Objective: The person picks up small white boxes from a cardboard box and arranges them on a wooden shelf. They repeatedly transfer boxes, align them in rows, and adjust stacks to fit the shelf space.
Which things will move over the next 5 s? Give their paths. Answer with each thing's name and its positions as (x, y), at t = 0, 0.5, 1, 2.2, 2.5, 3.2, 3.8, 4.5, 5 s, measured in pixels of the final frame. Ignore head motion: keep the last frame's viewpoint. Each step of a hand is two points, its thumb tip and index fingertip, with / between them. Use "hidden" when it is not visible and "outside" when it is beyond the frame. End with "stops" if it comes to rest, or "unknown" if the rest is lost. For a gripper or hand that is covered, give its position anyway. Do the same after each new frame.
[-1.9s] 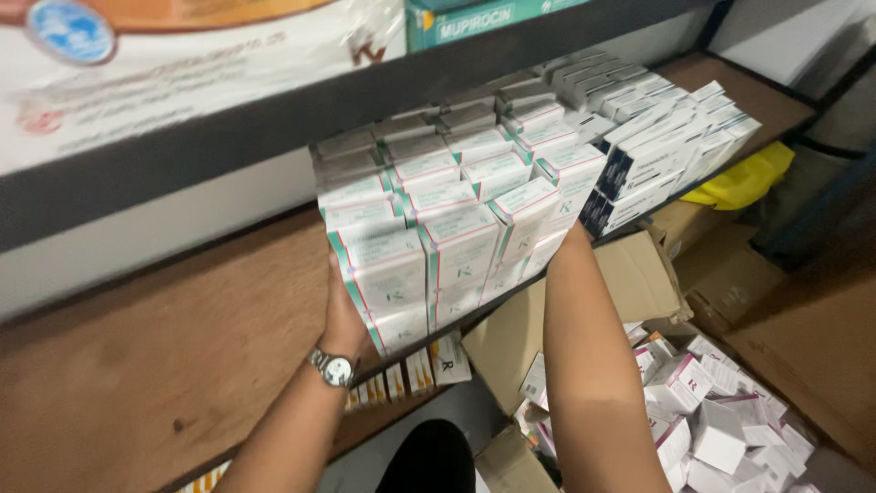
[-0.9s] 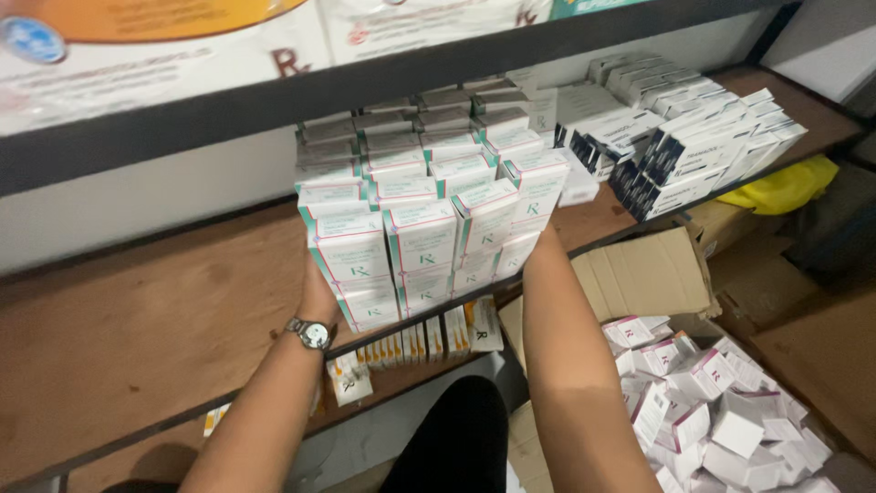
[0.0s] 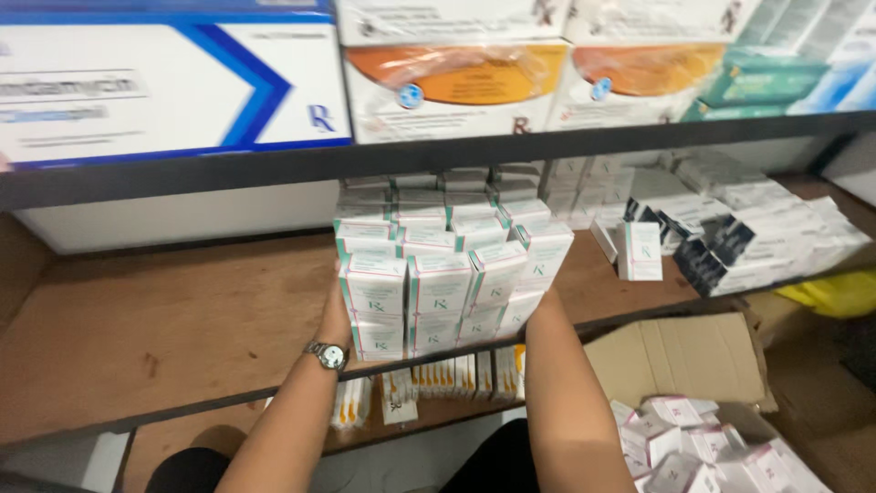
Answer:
stack of white and teal Rx boxes: (445, 274) (451, 292) (436, 279) (306, 296) (237, 309) (81, 341) (66, 350) (2, 367) outside
left hand: (336, 262)/(370, 254) (328, 278)/(350, 257) (376, 333)/(316, 276) (219, 359)/(188, 329) (134, 377)/(98, 350) outside (19, 443)/outside outside outside
right hand: (522, 211)/(493, 212) (521, 215)/(493, 217) (504, 307)/(544, 259) (331, 338)/(396, 279) (258, 349)/(332, 288) (113, 385)/(198, 308) (139, 367)/(197, 290) (65, 400)/(139, 312) (101, 405)/(168, 311)

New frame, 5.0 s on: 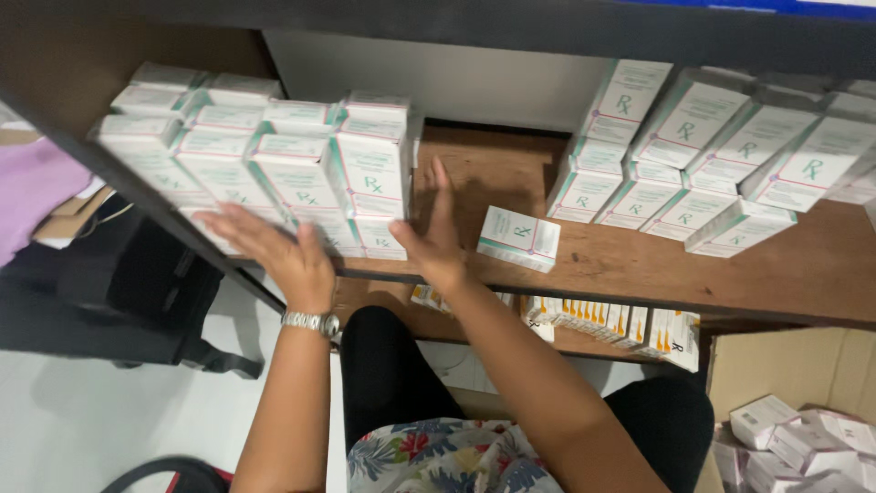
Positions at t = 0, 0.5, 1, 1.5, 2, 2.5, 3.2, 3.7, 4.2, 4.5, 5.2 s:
small white and teal Rx box: (519, 238) (526, 241) (678, 232) (689, 215) (672, 210) (663, 210) (652, 213) stops
smaller stack of white and teal Rx boxes: (671, 157) (671, 157) (671, 157) (681, 154) (621, 142) stops
small white and teal Rx box: hidden (414, 129) (414, 129) (414, 129) (414, 129) (414, 129) (414, 129) (414, 129) (424, 133) (429, 135) (523, 165)
left hand: (309, 221)/(225, 208) (464, 325)/(424, 293) (565, 274)/(540, 199) (616, 234)/(558, 139) (582, 212)/(519, 129) (540, 198)/(509, 139) (537, 222)/(503, 156) (331, 236)/(181, 217) (349, 238)/(224, 214) (338, 233)/(210, 203) (340, 217)/(206, 193)
right hand: (388, 222)/(436, 157) (501, 263)/(533, 201) (671, 251)/(730, 218) (692, 231)/(769, 189) (641, 224)/(709, 176) (657, 217)/(741, 180) (641, 224)/(725, 190) (394, 269)/(464, 181) (396, 123)/(401, 117) (411, 162)/(414, 135) (362, 230)/(408, 147)

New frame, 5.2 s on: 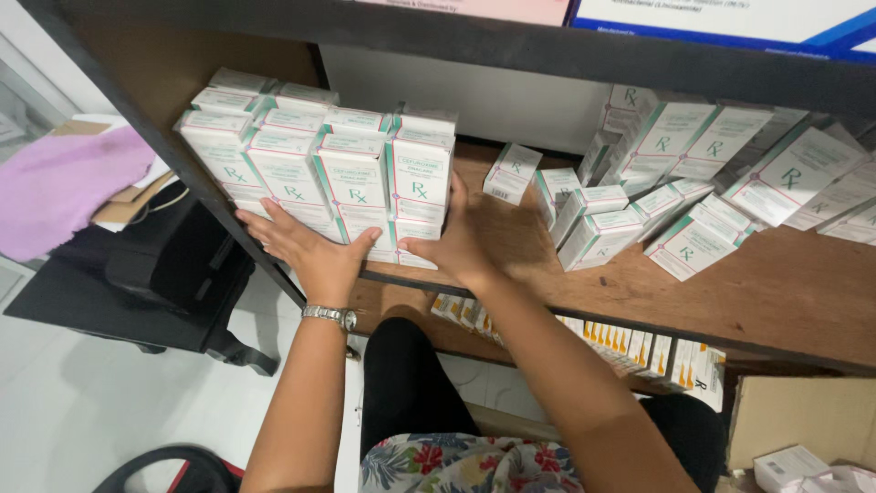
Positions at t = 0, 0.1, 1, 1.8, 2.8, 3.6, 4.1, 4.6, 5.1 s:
stack of white and teal Rx boxes: (326, 175) (325, 175) (332, 187) (384, 180) (413, 182) hidden hidden hidden hidden
left hand: (378, 229)/(259, 199) (377, 228)/(260, 198) (362, 224)/(252, 211) (461, 200)/(397, 153) (473, 206)/(411, 159) (333, 468)/(277, 449) (305, 487)/(265, 483) (330, 489)/(301, 463) (325, 455)/(315, 424)
right hand: (400, 243)/(449, 166) (398, 239)/(443, 168) (395, 249)/(424, 192) (469, 214)/(510, 168) (494, 224)/(548, 181) (566, 440)/(577, 413) (507, 489)/(503, 454) (512, 487)/(504, 447) (521, 445)/(525, 404)

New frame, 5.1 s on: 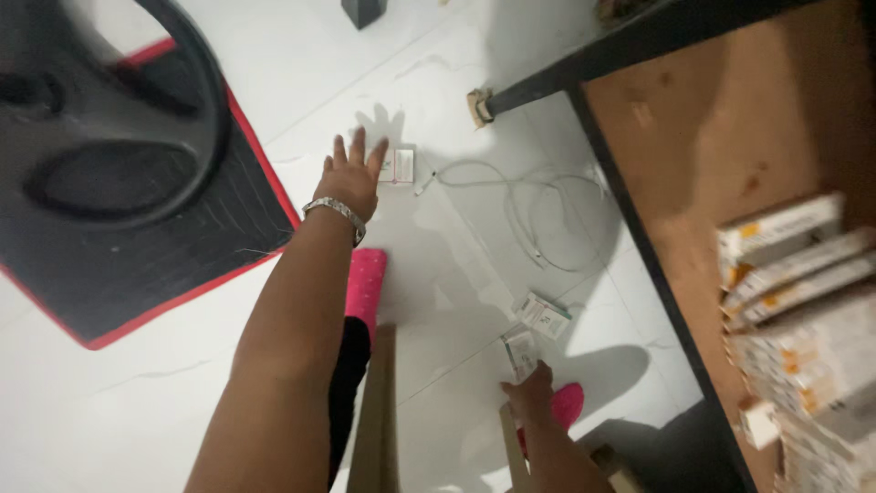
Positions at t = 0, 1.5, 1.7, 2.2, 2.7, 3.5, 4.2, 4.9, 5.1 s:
small white and teal Rx box: (394, 166) (464, 315) (480, 310) (491, 284) (423, 254) (352, 210) (374, 236) (448, 215) (466, 196)
small white and teal Rx box: (521, 353) (484, 333) (493, 336) (499, 321) (436, 274) (381, 230) (413, 294) (489, 293) (545, 286)
small white and teal Rx box: (545, 316) (511, 309) (520, 315) (521, 302) (450, 253) (383, 193) (443, 236) (502, 211) (545, 180)
white charging cable: (541, 212) (541, 212) (541, 212) (541, 212) (541, 212) (485, 254) (579, 103) outside outside
left hand: (361, 182)/(385, 138) (456, 336)/(453, 317) (471, 330)/(451, 304) (484, 291)/(483, 292) (436, 274)/(427, 262) (381, 226)/(347, 220) (400, 272)/(386, 236) (479, 283)/(423, 225) (525, 257)/(438, 205)
right hand: (501, 380)/(542, 359) (491, 319)/(496, 319) (503, 325)/(490, 321) (479, 339)/(526, 315) (519, 244)/(547, 194) (506, 278)/(513, 252) outside (588, 321)/(574, 300) (601, 388)/(590, 365)

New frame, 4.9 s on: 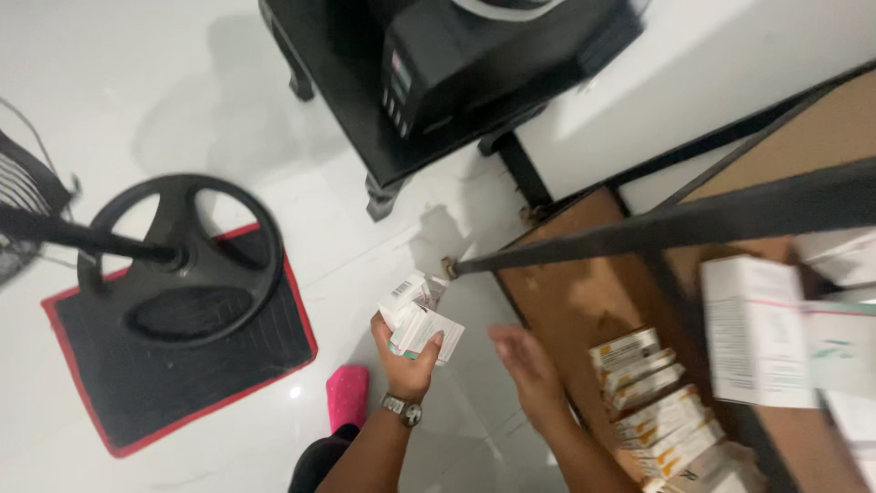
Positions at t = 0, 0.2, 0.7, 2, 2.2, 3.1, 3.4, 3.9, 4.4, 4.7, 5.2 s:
small white and teal Rx box: (405, 297) (408, 283) (608, 390) outside outside outside stops
small white and teal Rx box: (427, 333) (443, 314) (558, 439) outside outside outside stops
small white and teal Rx box: (431, 290) (444, 274) outside outside outside outside stops
pair of white and teal Rx boxes: (764, 331) (764, 331) (764, 331) (764, 331) (764, 331) (776, 358) (798, 371) outside (820, 429) (846, 426) (846, 439)
small white and teal Rx box: hidden hidden (804, 215) (804, 215) (804, 215) (804, 215) (804, 215) (804, 215) (804, 215) (804, 215) (807, 177)
left hand: (435, 335)/(396, 305) (455, 313)/(401, 292) (546, 441)/(582, 392) outside outside (775, 431)/(834, 344) (826, 459)/(842, 337) outside (797, 377)/(790, 360) (793, 345)/(779, 341) (785, 209)/(863, 144)
right hand: (502, 346)/(496, 335) (517, 386)/(512, 374) outside/(663, 476) outside outside outside outside/(875, 452) outside (786, 469)/(831, 436) (842, 470)/(856, 469) (838, 477)/(851, 477)

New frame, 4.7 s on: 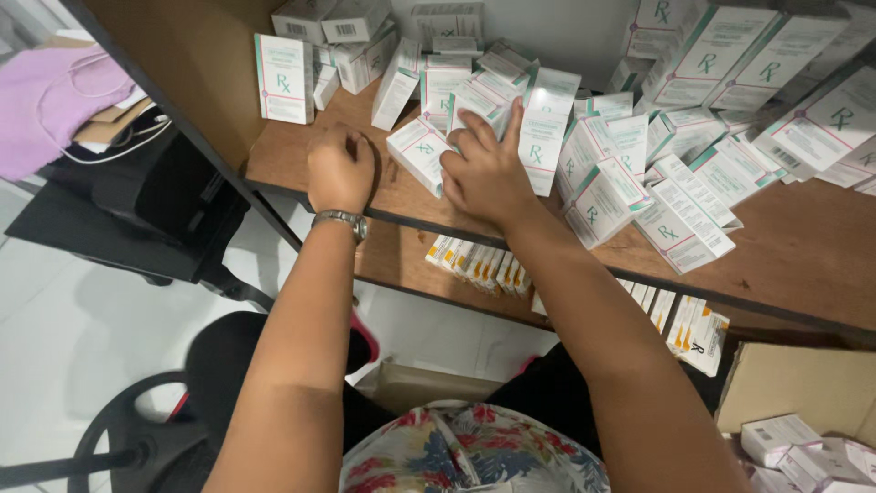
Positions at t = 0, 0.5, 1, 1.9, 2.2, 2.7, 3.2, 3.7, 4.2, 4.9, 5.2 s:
small white and teal Rx box: (285, 79) (282, 59) (258, 124) (222, 127) (218, 124) (230, 123) (225, 105) (237, 104) stops
small white and teal Rx box: (326, 85) (326, 85) (326, 85) (338, 136) (304, 103) (283, 106) (272, 100) (280, 103) stops
small white and teal Rx box: (301, 16) (301, 16) (301, 16) (301, 16) (301, 16) (301, 16) (299, 47) (283, 53) (246, 72) stops
small white and teal Rx box: hidden hidden hidden (241, 70) (241, 70) (241, 70) (241, 70) (241, 70) (252, 49) (265, 99) (256, 49)
left hand: (361, 138)/(355, 143) (312, 79)/(282, 25) (297, 145)/(248, 108) (274, 147)/(260, 111) (276, 146)/(256, 109) (282, 142)/(255, 113) (282, 140)/(256, 83) (274, 133)/(260, 93) (276, 139)/(259, 96) stops
right hand: (449, 173)/(454, 166) (453, 178)/(457, 172) (368, 157)/(351, 122) (306, 147)/(321, 92) (283, 101)/(280, 63) (310, 83)/(289, 89) (308, 85)/(314, 38) (302, 84)/(304, 11) (314, 48)/(304, 38) (340, 140)/(319, 101) (337, 110)/(320, 48)

